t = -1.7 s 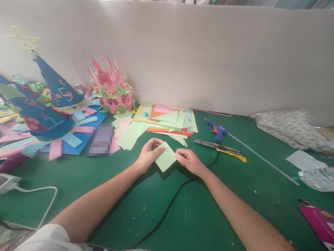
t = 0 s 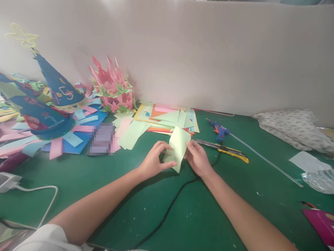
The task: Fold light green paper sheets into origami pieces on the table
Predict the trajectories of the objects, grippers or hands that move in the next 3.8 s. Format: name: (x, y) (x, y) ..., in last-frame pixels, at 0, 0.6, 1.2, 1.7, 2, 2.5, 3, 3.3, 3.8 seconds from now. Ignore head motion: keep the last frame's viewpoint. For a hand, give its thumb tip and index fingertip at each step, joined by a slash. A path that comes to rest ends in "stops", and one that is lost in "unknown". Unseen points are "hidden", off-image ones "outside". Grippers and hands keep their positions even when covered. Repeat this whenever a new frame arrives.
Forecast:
light green paper sheet: (176, 149) (172, 155) (170, 163) (168, 165) stops
left hand: (176, 163)/(174, 151) (166, 151)/(168, 143) (163, 157)/(171, 157) (171, 169)/(168, 150) stops
right hand: (188, 142)/(188, 148) (185, 144)/(180, 142) (178, 152)/(178, 140) (177, 153)/(172, 153) (172, 159)/(167, 159) (173, 162)/(165, 161) stops

